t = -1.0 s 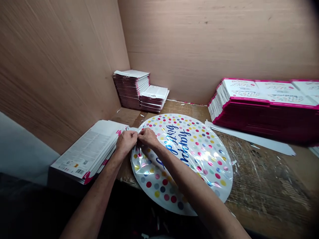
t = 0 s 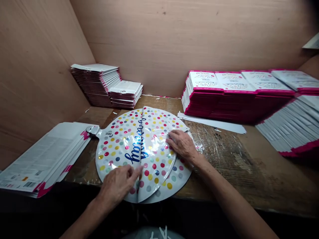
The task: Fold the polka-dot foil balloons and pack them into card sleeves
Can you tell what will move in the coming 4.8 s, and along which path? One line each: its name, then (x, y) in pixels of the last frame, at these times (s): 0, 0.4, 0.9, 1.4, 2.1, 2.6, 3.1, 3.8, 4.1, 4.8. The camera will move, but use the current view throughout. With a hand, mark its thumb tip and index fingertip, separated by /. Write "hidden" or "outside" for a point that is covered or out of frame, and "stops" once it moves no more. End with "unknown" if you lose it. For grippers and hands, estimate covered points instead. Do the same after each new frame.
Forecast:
polka-dot foil balloon: (159, 151) (163, 148) (159, 151) (158, 121) (155, 124) (158, 124) (153, 143) (139, 144) (140, 142) (152, 143)
left hand: (142, 168)/(133, 183) (143, 166)/(134, 191) (145, 146)/(148, 141) (138, 131)/(136, 133) (152, 128)/(147, 120) (153, 127)/(148, 119) (153, 155)/(158, 146) (126, 151)/(124, 148) (127, 146)/(125, 147) (135, 148)/(138, 146)
right hand: (170, 137)/(169, 133) (175, 168)/(175, 138) (185, 154)/(176, 152) (181, 123)/(181, 127) (173, 132)/(165, 126) (170, 130)/(166, 128) (151, 163)/(151, 150) (150, 140)/(156, 147) (145, 144)/(147, 136) (162, 142)/(159, 146)

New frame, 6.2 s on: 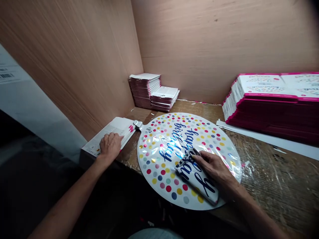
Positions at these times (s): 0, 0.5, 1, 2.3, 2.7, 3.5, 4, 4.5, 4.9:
polka-dot foil balloon: (196, 178) (198, 177) (207, 184) (180, 157) (189, 175) hidden hidden hidden hidden
white and pink card sleeve: (110, 133) (110, 134) (164, 142) (165, 125) (182, 129) (190, 149) (196, 164) (199, 169) (207, 175)
left hand: (122, 137)/(119, 139) (116, 133)/(116, 140) (155, 152)/(160, 149) (173, 144)/(164, 138) (163, 143)/(179, 143) unknown
right hand: (194, 155)/(203, 165) (195, 156)/(202, 165) (204, 162)/(212, 172) (186, 139)/(186, 139) (195, 179)/(186, 165) unknown

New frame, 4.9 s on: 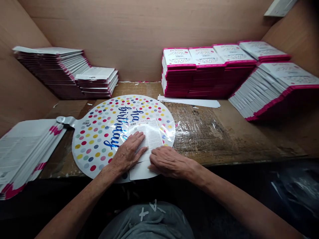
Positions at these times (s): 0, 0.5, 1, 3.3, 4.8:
polka-dot foil balloon: (124, 133) (124, 133) (124, 133) (130, 140) (136, 129)
white and pink card sleeve: (147, 147) (146, 143) (146, 137) (46, 51) (46, 51)
left hand: (146, 148)/(146, 137) (146, 164)/(146, 158) (144, 151)/(138, 149) (72, 149)/(72, 157) (123, 150)/(122, 170)
right hand: (151, 168)/(156, 165) (159, 172)/(153, 166) (155, 167)/(155, 153) (73, 134)/(79, 131) (146, 125)/(145, 122)

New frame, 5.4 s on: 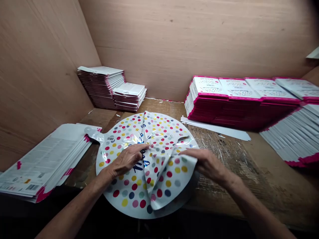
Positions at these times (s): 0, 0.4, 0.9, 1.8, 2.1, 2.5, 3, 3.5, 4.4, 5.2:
polka-dot foil balloon: (166, 156) (167, 128) (164, 132) (167, 139) (161, 154) (146, 168) (145, 172) (141, 149) (149, 147) (148, 142)
left hand: (141, 153)/(151, 146) (144, 138)/(142, 141) (152, 138)/(149, 128) (152, 130)/(146, 123) (155, 163)/(160, 155) (129, 170)/(138, 161) (128, 169)/(137, 161) (126, 158)/(124, 151) (129, 151)/(133, 144) (134, 142)/(132, 141)
right hand: (187, 159)/(177, 156) (185, 123)/(185, 131) (186, 136)/(189, 132) (178, 154)/(177, 155) (162, 178)/(160, 159) (163, 173)/(153, 163) (159, 177)/(148, 169) (150, 144)/(160, 152) (136, 159)/(134, 157) (155, 133)/(157, 138)

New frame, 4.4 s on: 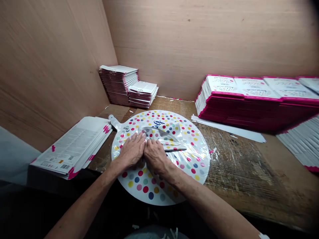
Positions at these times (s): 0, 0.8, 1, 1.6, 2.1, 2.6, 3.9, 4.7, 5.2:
polka-dot foil balloon: (162, 141) (160, 137) (158, 139) (159, 161) (172, 167) (190, 168) (169, 164) (166, 152) (174, 172)
white and pink card sleeve: (71, 144) (71, 144) (71, 144) (71, 144) (76, 139) (134, 137) (148, 132) (150, 128) (156, 135)
left hand: (144, 144)/(147, 138) (148, 135)/(145, 136) (147, 137)/(146, 135) (153, 140)/(153, 136) (91, 144)/(92, 147) (122, 151)/(130, 148) (149, 147)/(151, 151) (156, 143)/(141, 130) unknown
right hand: (149, 152)/(147, 149) (167, 130)/(168, 134) (153, 129)/(158, 125) (153, 146)/(157, 148) (171, 149)/(175, 155) (189, 152)/(194, 158) (163, 149)/(165, 142) (166, 150)/(172, 136) (176, 178)/(166, 166)

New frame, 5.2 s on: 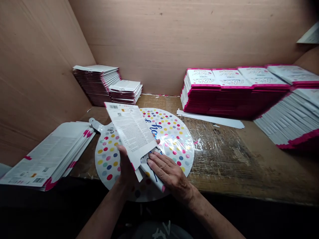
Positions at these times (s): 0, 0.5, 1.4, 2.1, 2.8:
white and pink card sleeve: (135, 133) (142, 140) (160, 160) (174, 162) (169, 151)
right hand: (157, 173)/(145, 162) (147, 166)/(138, 157) (167, 174)/(166, 174) (187, 201)/(185, 185) (177, 181)/(177, 168)

